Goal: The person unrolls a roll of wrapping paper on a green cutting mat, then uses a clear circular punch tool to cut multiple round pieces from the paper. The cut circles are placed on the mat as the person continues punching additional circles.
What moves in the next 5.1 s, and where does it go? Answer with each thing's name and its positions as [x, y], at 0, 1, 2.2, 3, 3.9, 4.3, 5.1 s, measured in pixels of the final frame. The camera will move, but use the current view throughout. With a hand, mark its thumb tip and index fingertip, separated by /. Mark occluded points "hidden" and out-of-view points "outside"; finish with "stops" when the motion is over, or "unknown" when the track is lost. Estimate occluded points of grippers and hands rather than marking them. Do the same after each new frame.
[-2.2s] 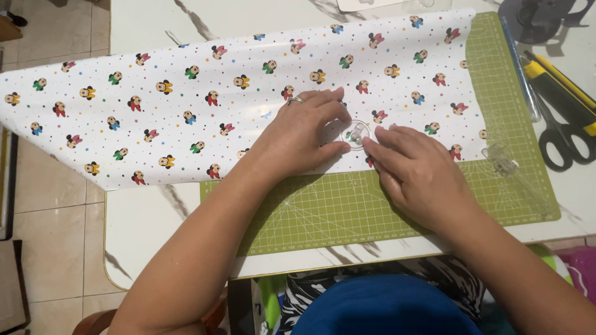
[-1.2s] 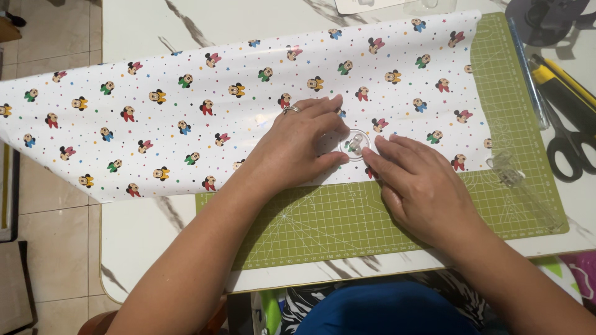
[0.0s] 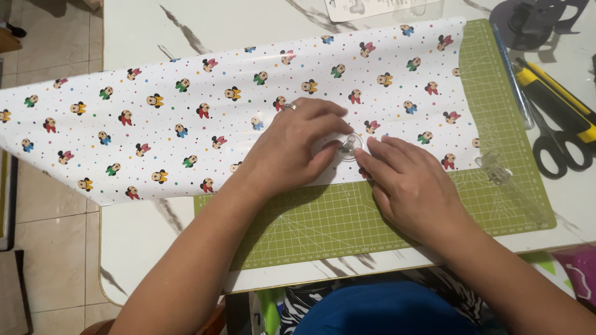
clear plastic cutter arm: [509, 184] [498, 172] [374, 156] [371, 159] [372, 159] [371, 157] [362, 156]
left hand: [332, 149]/[345, 134] [340, 150]/[339, 139] [331, 145]/[346, 104] [347, 140]/[337, 136] [342, 148]/[338, 146] [329, 151]/[339, 147] [332, 149]/[340, 146]
right hand: [376, 181]/[360, 153] [506, 189]/[518, 179] [383, 170]/[382, 150] [380, 171]/[377, 154] [381, 171]/[377, 155] [379, 169]/[378, 149] [374, 164]/[370, 151]

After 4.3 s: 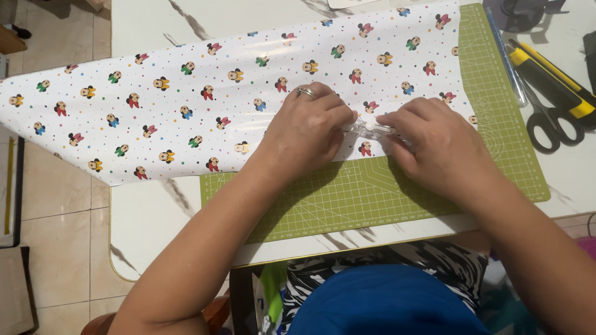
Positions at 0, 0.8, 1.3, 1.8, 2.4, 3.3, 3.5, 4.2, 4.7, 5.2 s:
clear plastic cutter arm: [376, 131] [368, 131] [367, 129] [366, 129] [368, 129] [368, 128] [369, 129] [425, 122] [423, 127] [395, 107]
left hand: [336, 126]/[345, 122] [339, 125]/[346, 121] [350, 124]/[353, 106] [349, 125]/[350, 111] [349, 122]/[354, 97] [346, 128]/[355, 90] [346, 130]/[356, 70] [344, 133]/[357, 70] [342, 131]/[358, 75] [344, 127]/[353, 85]
right hand: [384, 142]/[383, 123] [379, 138]/[375, 126] [376, 136]/[376, 124] [377, 139]/[376, 123] [378, 140]/[378, 121] [377, 140]/[374, 116] [377, 140]/[375, 116] [447, 124]/[425, 97] [446, 122]/[418, 100] [399, 127]/[394, 99]

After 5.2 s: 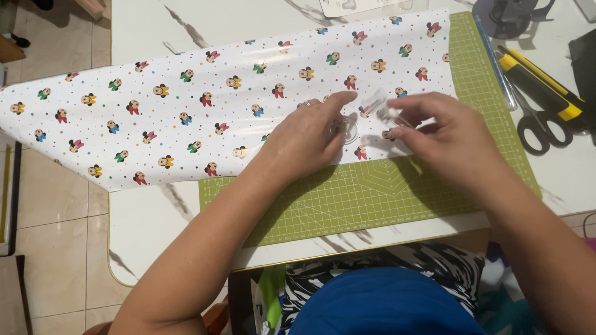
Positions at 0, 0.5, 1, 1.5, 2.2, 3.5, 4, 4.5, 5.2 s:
clear plastic cutter arm: [391, 114] [370, 123] [366, 126] [365, 126] [364, 130] [352, 165] [353, 165] [350, 165] [344, 135]
left hand: [342, 133]/[351, 93] [334, 121]/[345, 96] [351, 124]/[343, 114] [349, 125]/[341, 119] [352, 123]/[338, 123] [333, 129]/[334, 127] [330, 129]/[335, 124] [332, 130]/[336, 123] [335, 131]/[334, 126]
right hand: [396, 133]/[390, 106] [381, 132]/[368, 113] [375, 133]/[364, 118] [380, 132]/[367, 116] [386, 132]/[368, 122] [389, 162]/[357, 148] [370, 166]/[353, 150] [367, 154]/[351, 147] [344, 149]/[345, 150]

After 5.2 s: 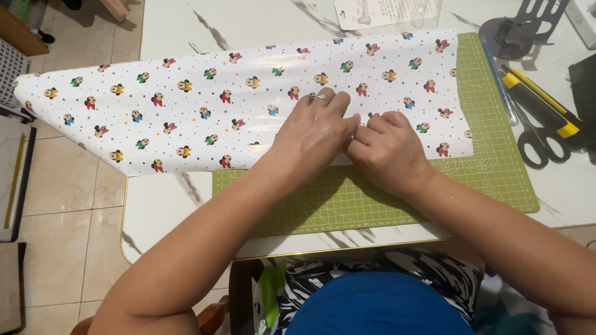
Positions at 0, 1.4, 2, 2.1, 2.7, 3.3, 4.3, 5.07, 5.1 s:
clear plastic cutter arm: [355, 136] [293, 148] [305, 114] [310, 107] [343, 96] [372, 116] [358, 139] [476, 110] [476, 110]
left hand: [348, 131]/[346, 126] [337, 156]/[340, 151] [337, 150]/[336, 152] [336, 149]/[336, 150] [338, 141]/[336, 124] [343, 134]/[332, 138] [320, 117]/[335, 102] [345, 115]/[334, 109] [344, 113]/[333, 108]
right hand: [354, 149]/[356, 150] [330, 127]/[317, 125] [319, 123]/[308, 104] [321, 119]/[304, 105] [353, 96]/[334, 104] [394, 120]/[368, 112] [360, 161]/[373, 105] [468, 125]/[488, 86] [468, 125]/[488, 87]

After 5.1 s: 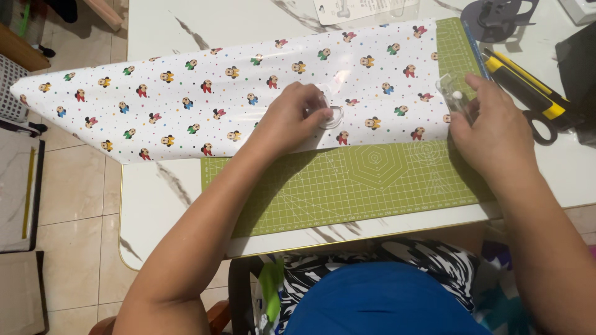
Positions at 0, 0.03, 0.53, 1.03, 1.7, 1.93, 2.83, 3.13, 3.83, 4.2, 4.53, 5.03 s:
cartoon-print white wrapping paper: [242, 92] [242, 92] [246, 89] [243, 89] [243, 89] [243, 89] [241, 91] [241, 92] [241, 91] [234, 74] stops
clear round cutter base: [331, 115] [330, 115] [315, 112] [311, 102] [308, 102] [308, 121] [316, 128] [315, 128] [316, 128] [307, 110] hidden hidden
paper circle with green Minnie print: hidden hidden [333, 119] [333, 119] [333, 121] [336, 117] [333, 118] [334, 118] [333, 109] [356, 69] [362, 79] [357, 86]
left hand: [330, 114]/[320, 108] [329, 112]/[319, 107] [307, 90]/[306, 95] [308, 96]/[297, 97] [306, 97]/[295, 96] [311, 116]/[300, 108] [341, 145]/[306, 107] [340, 146]/[307, 107] [342, 147]/[309, 108] [338, 99]/[333, 88] [344, 92]/[341, 76] [344, 83]/[338, 82]
right hand: [454, 118]/[471, 79] [454, 118]/[471, 79] [329, 139]/[341, 111] [354, 102]/[350, 94] [331, 134]/[327, 119] [332, 121]/[334, 118] [328, 115]/[331, 116] [327, 115]/[330, 116] [331, 98]/[332, 101] [379, 68]/[374, 67] [385, 83]/[380, 73] [381, 90]/[381, 78]

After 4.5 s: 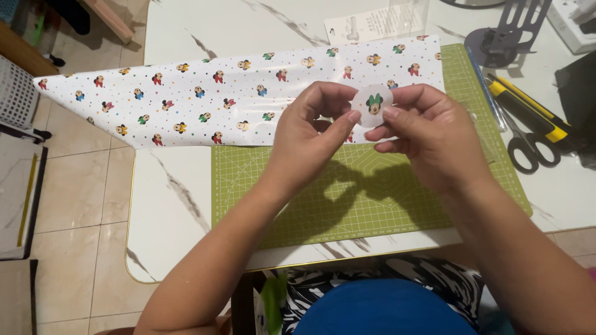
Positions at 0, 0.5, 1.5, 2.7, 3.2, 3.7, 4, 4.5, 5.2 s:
cartoon-print white wrapping paper: [253, 90] [253, 90] [253, 90] [253, 90] [250, 94] [233, 97] [235, 93] [241, 95] [257, 97]
clear round cutter base: hidden hidden hidden [321, 131] [305, 126] [307, 114] [324, 125] [336, 121] [345, 127]
paper circle with green Minnie print: [373, 104] [370, 111] [373, 121] [416, 182] stops
left hand: [357, 116]/[354, 101] [357, 108]/[351, 106] [365, 124]/[359, 123] [325, 128]/[315, 123] [306, 124]/[297, 121] [307, 114]/[298, 109] [322, 120]/[317, 113] [333, 107]/[328, 102] [346, 126]/[345, 114]
right hand: [394, 109]/[389, 100] [392, 116]/[391, 104] [385, 118]/[390, 117] [461, 105]/[476, 85] [433, 75]/[457, 48] [410, 65]/[420, 32] [389, 69]/[407, 38] [384, 129]/[391, 73] [422, 128]/[413, 115]

